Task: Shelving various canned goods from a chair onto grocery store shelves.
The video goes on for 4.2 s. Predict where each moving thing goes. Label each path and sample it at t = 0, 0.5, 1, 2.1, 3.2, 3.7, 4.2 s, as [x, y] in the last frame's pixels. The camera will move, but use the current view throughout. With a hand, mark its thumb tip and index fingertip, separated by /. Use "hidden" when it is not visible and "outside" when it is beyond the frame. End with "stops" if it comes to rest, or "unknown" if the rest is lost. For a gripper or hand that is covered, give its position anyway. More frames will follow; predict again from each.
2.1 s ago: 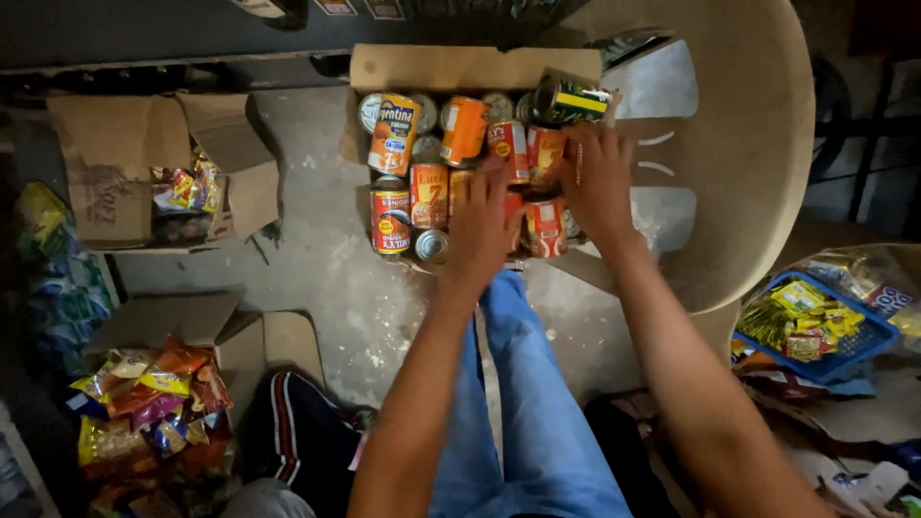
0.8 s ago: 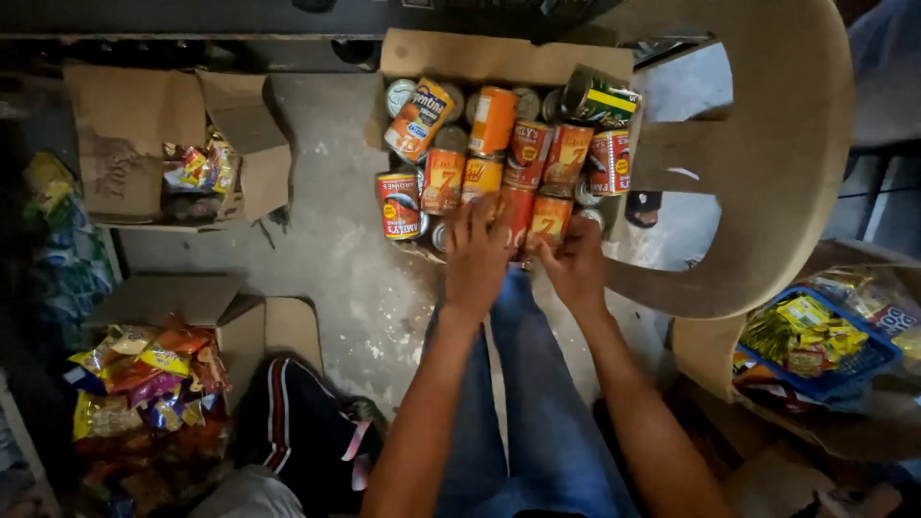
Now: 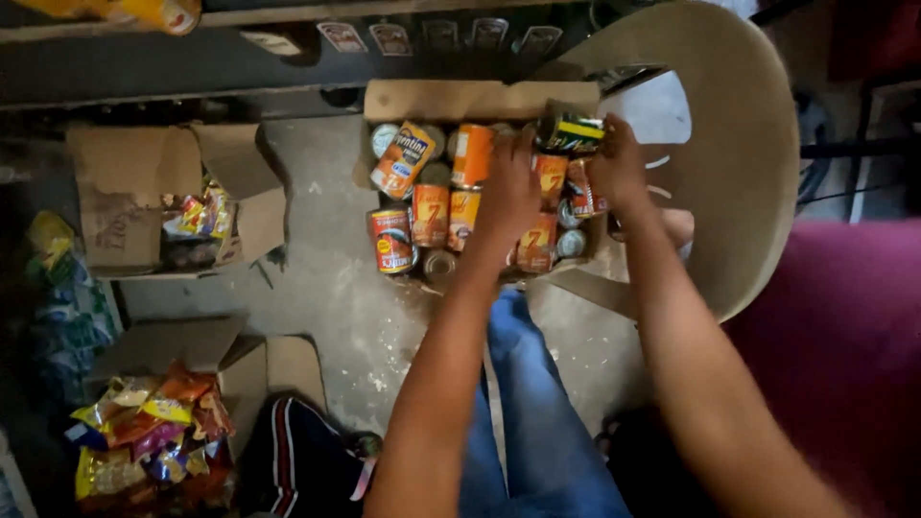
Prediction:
green Young's Town sardine can: [570, 132] [556, 135] [569, 174] hidden hidden hidden hidden
left hand: [538, 166]/[531, 125] [555, 170]/[547, 102] [552, 189]/[540, 160] unknown
right hand: [594, 155]/[600, 115] [591, 158]/[592, 132] [593, 213]/[615, 136] unknown

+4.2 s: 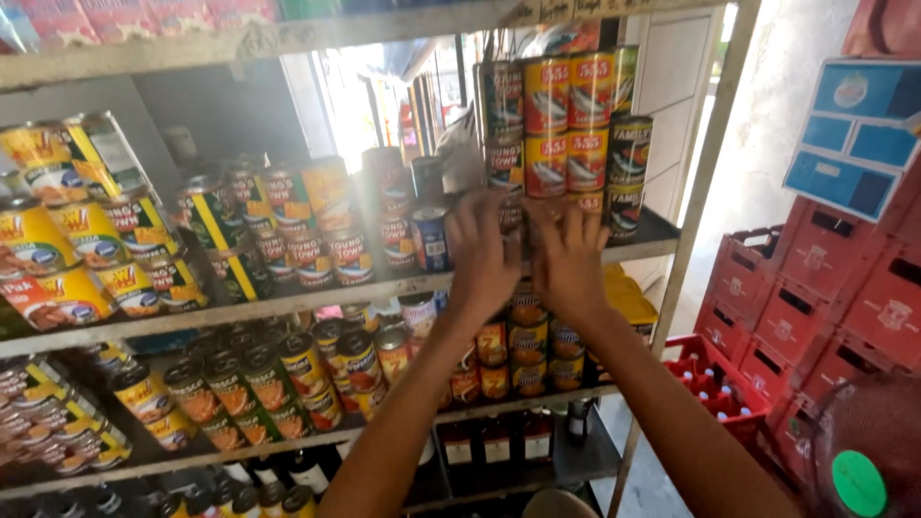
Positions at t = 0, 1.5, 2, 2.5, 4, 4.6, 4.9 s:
red Family's sardine can: outside outside outside outside [484, 508] [443, 242] [465, 206]
left hand: [512, 240]/[481, 192] outside outside outside outside/[464, 489] [466, 267]/[427, 215] [489, 229]/[454, 176]
right hand: [546, 253]/[537, 204] outside outside outside outside/[498, 509] [466, 316]/[470, 260] [494, 271]/[492, 222]

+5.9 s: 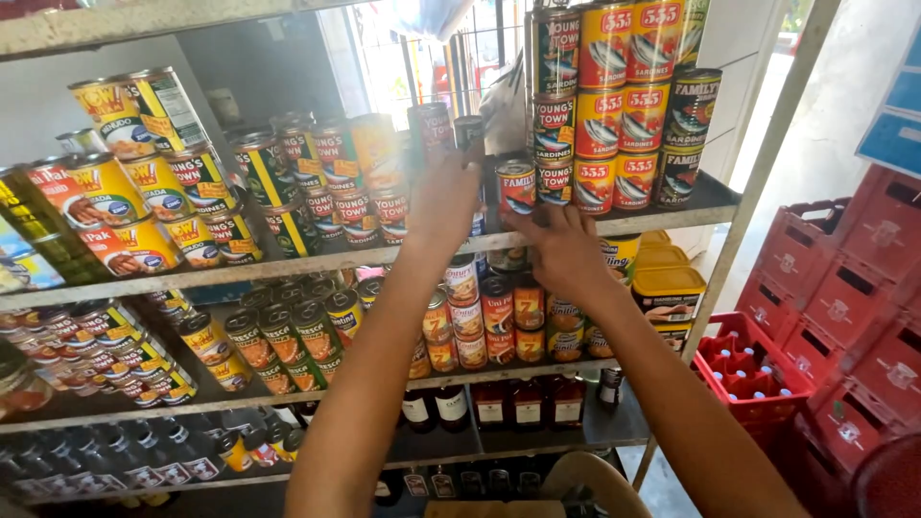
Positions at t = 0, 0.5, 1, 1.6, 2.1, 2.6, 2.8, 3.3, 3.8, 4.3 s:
red Family's sardine can: [515, 191] [515, 191] [515, 191] [521, 195] [533, 176] stops
red Family's sardine can: [517, 511] [517, 511] [517, 511] [517, 511] [517, 511] [517, 511] [517, 511] [517, 511] [513, 513] [495, 490]
small blue-labelled can: hidden [461, 207] [461, 207] [476, 202] [488, 188] stops
left hand: [480, 205]/[471, 177] [435, 120]/[425, 107] [450, 139]/[424, 102] [489, 213]/[476, 180] [501, 364]/[485, 330] outside/[492, 510] outside outside outside [478, 511]/[473, 485]
right hand: [539, 254]/[506, 213] [504, 192]/[481, 160] [538, 149]/[525, 138] [521, 206]/[530, 167] [490, 350]/[480, 322] outside/[546, 506] outside outside [516, 511]/[518, 501] [510, 487]/[512, 478]

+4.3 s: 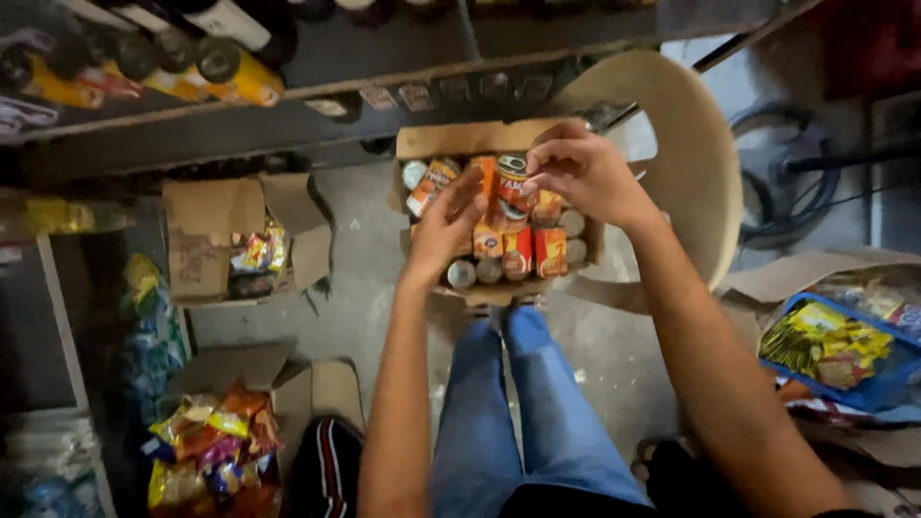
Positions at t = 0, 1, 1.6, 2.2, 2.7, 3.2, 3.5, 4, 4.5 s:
red Family's sardine can: [432, 251] [432, 251] hidden hidden hidden hidden [444, 236] [426, 242] [468, 245]

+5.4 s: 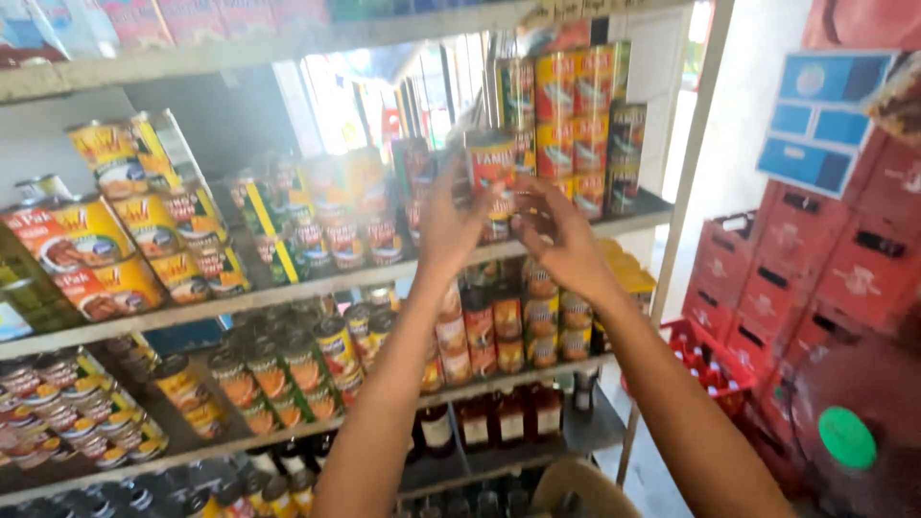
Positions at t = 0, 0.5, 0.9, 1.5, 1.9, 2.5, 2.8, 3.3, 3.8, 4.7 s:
red Family's sardine can: [497, 222] [497, 222] [497, 222] [478, 213] [475, 209] stops
red Family's sardine can: [492, 167] [473, 99] [466, 107] stops
left hand: [500, 184]/[459, 146] [488, 109]/[449, 87] [479, 117]/[437, 98] [478, 247]/[481, 218] [471, 236]/[476, 215] [470, 222]/[470, 211] [462, 220]/[458, 210] [474, 230]/[475, 226] [487, 265]/[485, 231] [494, 236]/[472, 205]
right hand: [521, 229]/[519, 179] [513, 162]/[494, 126] [503, 174]/[488, 139] [494, 268]/[491, 256] [482, 264]/[477, 245] [467, 255]/[471, 244] [472, 256]/[469, 248] [475, 261]/[489, 259] [487, 272]/[503, 269] [484, 273]/[480, 244]

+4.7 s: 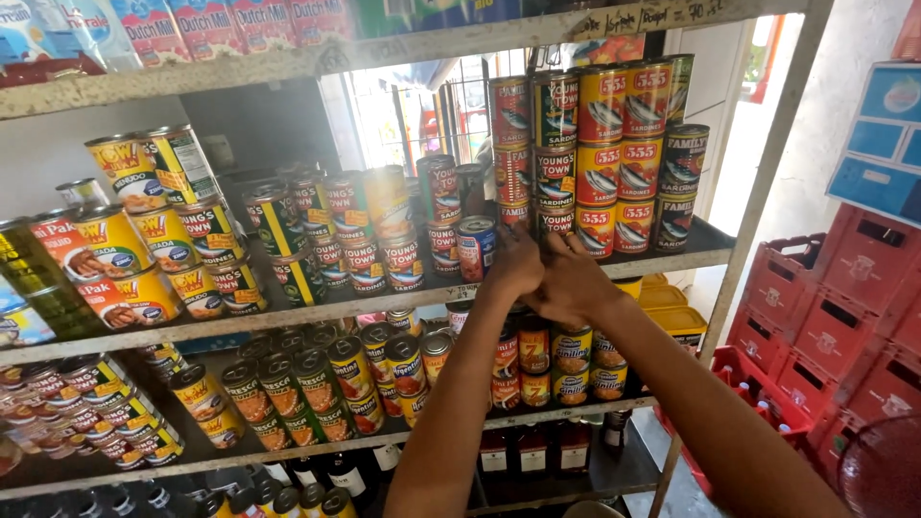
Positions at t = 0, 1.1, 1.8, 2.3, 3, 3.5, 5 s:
small blue-labelled can: [476, 249] [476, 249] [479, 251] [490, 247] [503, 241] [461, 258] [522, 220]
left hand: [534, 255]/[512, 221] [542, 245]/[504, 217] [464, 279]/[456, 244] [397, 286]/[389, 263] [469, 274]/[460, 231] [488, 277]/[470, 233] [504, 241]/[495, 205]
right hand: [521, 298]/[518, 265] [532, 299]/[533, 278] [489, 272]/[502, 234] [485, 259]/[513, 235] [499, 256]/[527, 205] [489, 232]/[478, 220] [509, 244]/[538, 195]

